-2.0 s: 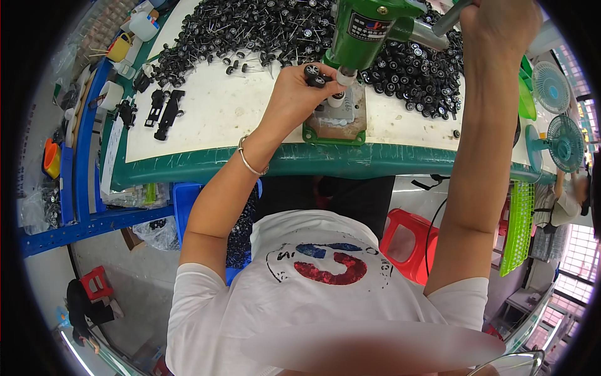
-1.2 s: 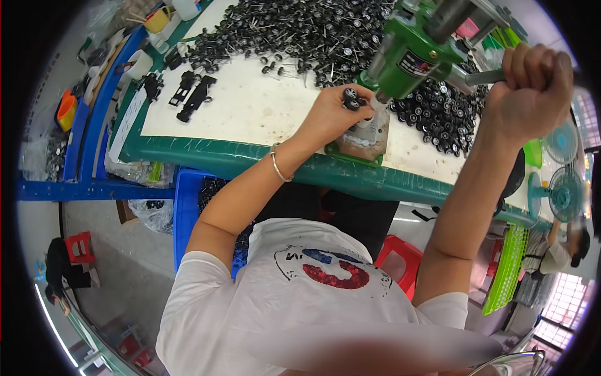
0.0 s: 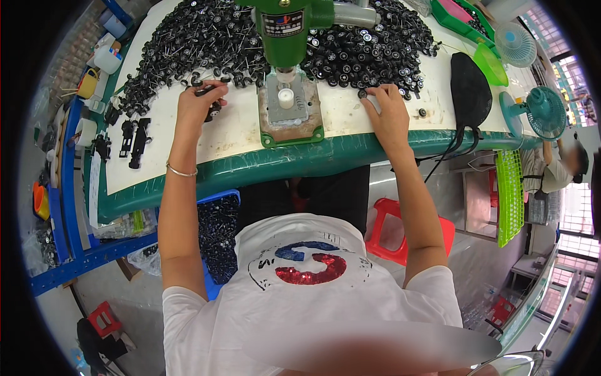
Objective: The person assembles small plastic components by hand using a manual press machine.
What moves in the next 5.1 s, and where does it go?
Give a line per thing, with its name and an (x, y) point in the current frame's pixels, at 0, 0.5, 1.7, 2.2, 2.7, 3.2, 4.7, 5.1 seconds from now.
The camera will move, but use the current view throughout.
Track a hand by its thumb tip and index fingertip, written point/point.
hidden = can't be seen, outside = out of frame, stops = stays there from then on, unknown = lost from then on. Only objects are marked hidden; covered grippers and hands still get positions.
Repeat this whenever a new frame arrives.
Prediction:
metal press lever: (362, 3) (362, 3) outside outside outside outside outside outside
bunch of black wheels on axles: (208, 96) (247, 97) (261, 83) (263, 77) (264, 81) (266, 84) hidden hidden
small black wheel: (362, 93) (357, 105) (286, 97) (288, 95) (288, 96) (290, 97) hidden hidden
small black wheel: hidden hidden hidden hidden hidden hidden (376, 92) (355, 93)
left hand: (224, 90)/(223, 89) (269, 95)/(265, 91) (287, 87)/(284, 84) (291, 85)/(290, 79) (290, 89)/(289, 83) (293, 89)/(291, 82) (194, 88)/(190, 97) (197, 101)/(196, 101)
right hand: (367, 101)/(372, 93) (339, 99)/(341, 93) outside unknown

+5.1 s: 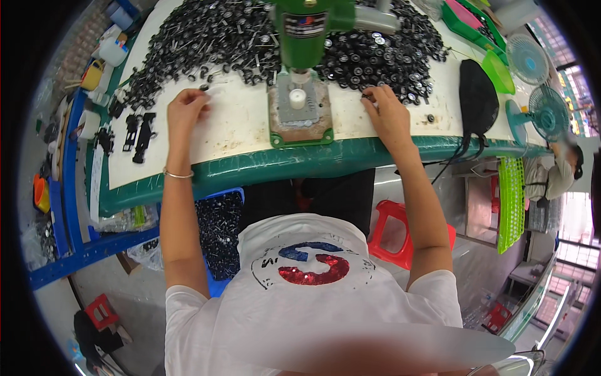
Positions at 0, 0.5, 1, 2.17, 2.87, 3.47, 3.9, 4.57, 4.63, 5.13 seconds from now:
metal press lever: (383, 5) (383, 5) (383, 5) hidden outside outside outside stops
bunch of black wheels on axles: hidden hidden hidden hidden hidden hidden (204, 75) (271, 80) (272, 81) (280, 86)
axle with black wheel: (204, 88) (277, 82) (298, 82) (301, 86) (305, 84) hidden hidden hidden hidden hidden
small black wheel: (366, 96) (302, 94) (300, 95) (301, 97) hidden hidden hidden hidden hidden hidden
small black wheel: hidden hidden hidden hidden hidden hidden (376, 90) (298, 95) stops
left hand: (205, 96)/(204, 96) (273, 92)/(274, 84) (295, 91)/(295, 82) (303, 88)/(303, 84) (309, 90)/(306, 70) (231, 70)/(223, 76) (213, 80)/(202, 89) (281, 85)/(283, 80) (281, 85)/(283, 81) (302, 88)/(301, 80)
right hand: (364, 101)/(368, 96) (308, 101)/(311, 91) (306, 102)/(310, 76) unknown

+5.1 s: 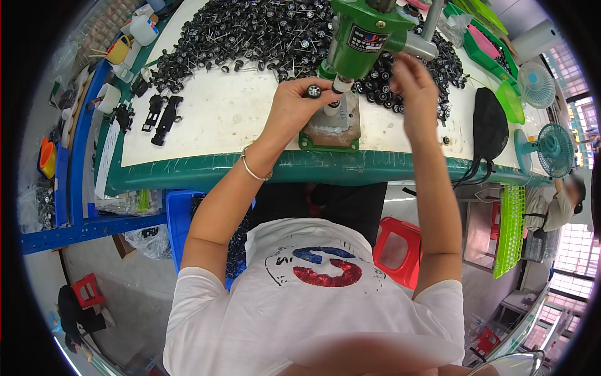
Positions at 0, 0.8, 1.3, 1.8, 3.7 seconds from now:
metal press lever: (434, 17) (439, 26) (438, 39) (438, 4) (431, 22)
bunch of black wheels on axles: (316, 91) (318, 93) (316, 97) (305, 80) (287, 84)
left hand: (338, 96)/(336, 89) (339, 97)/(340, 90) (337, 98)/(338, 91) (317, 78)/(320, 72) (299, 88)/(299, 85)

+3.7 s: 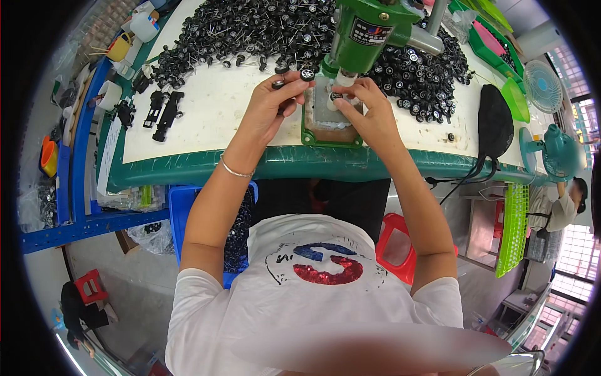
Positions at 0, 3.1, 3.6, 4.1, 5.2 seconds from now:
metal press lever: (437, 16) hidden hidden hidden (443, 3)
bunch of black wheels on axles: (289, 78) (321, 86) (318, 88) (318, 89) (254, 68)
left hand: (301, 83)/(301, 79) (341, 94)/(342, 84) (339, 95)/(339, 87) (340, 96)/(339, 87) (271, 73)/(259, 80)

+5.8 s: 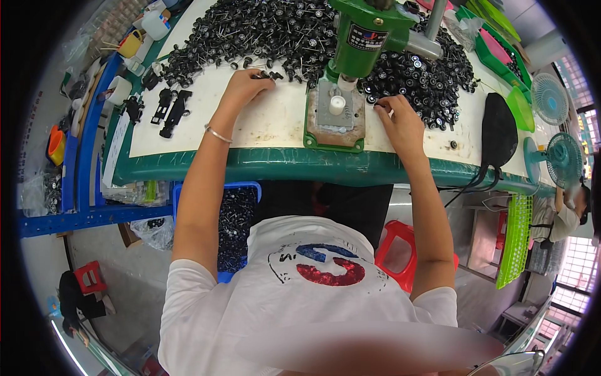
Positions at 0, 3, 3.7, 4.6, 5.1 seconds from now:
metal press lever: (437, 17) (435, 33) (448, 42) (431, 14) (431, 14)
bunch of black wheels on axles: (266, 76) (319, 86) (320, 91) (249, 64) (254, 70)
small black wheel: (378, 106) (335, 102) (338, 104) hidden hidden
left hand: (270, 84)/(265, 87) (340, 96)/(339, 86) (340, 100)/(338, 94) (266, 66)/(260, 65) (274, 73)/(267, 71)

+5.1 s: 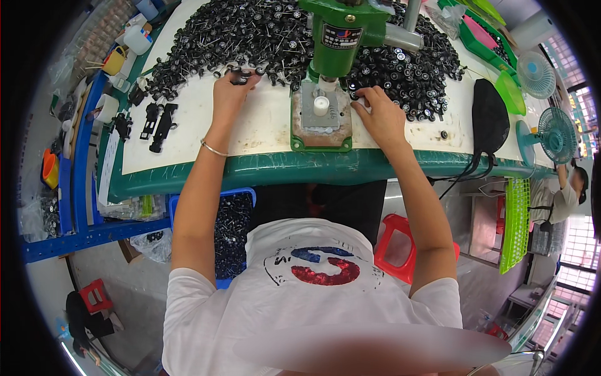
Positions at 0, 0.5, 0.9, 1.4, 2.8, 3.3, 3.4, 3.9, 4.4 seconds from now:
metal press lever: (412, 13) (412, 13) (412, 13) (412, 13) (423, 22) (422, 13) (416, 5) (414, 11) (414, 11)
bunch of black wheels on axles: (239, 77) (276, 90) (286, 92) (296, 93) (299, 90) (300, 91) (293, 87) (215, 71) (225, 75)
small black wheel: (355, 95) (322, 99) (319, 103) (322, 103) (322, 104) (322, 105) (321, 100) hidden hidden
left hand: (259, 79)/(252, 77) (298, 91)/(295, 86) (310, 96)/(307, 90) (321, 99)/(317, 92) (326, 98)/(322, 91) (325, 97)/(323, 91) (314, 89)/(311, 87) (229, 70)/(220, 79) (236, 82)/(230, 76)
right hand: (359, 104)/(362, 98) (333, 106)/(335, 99) (323, 107)/(330, 101) (336, 100)/(346, 75) unknown

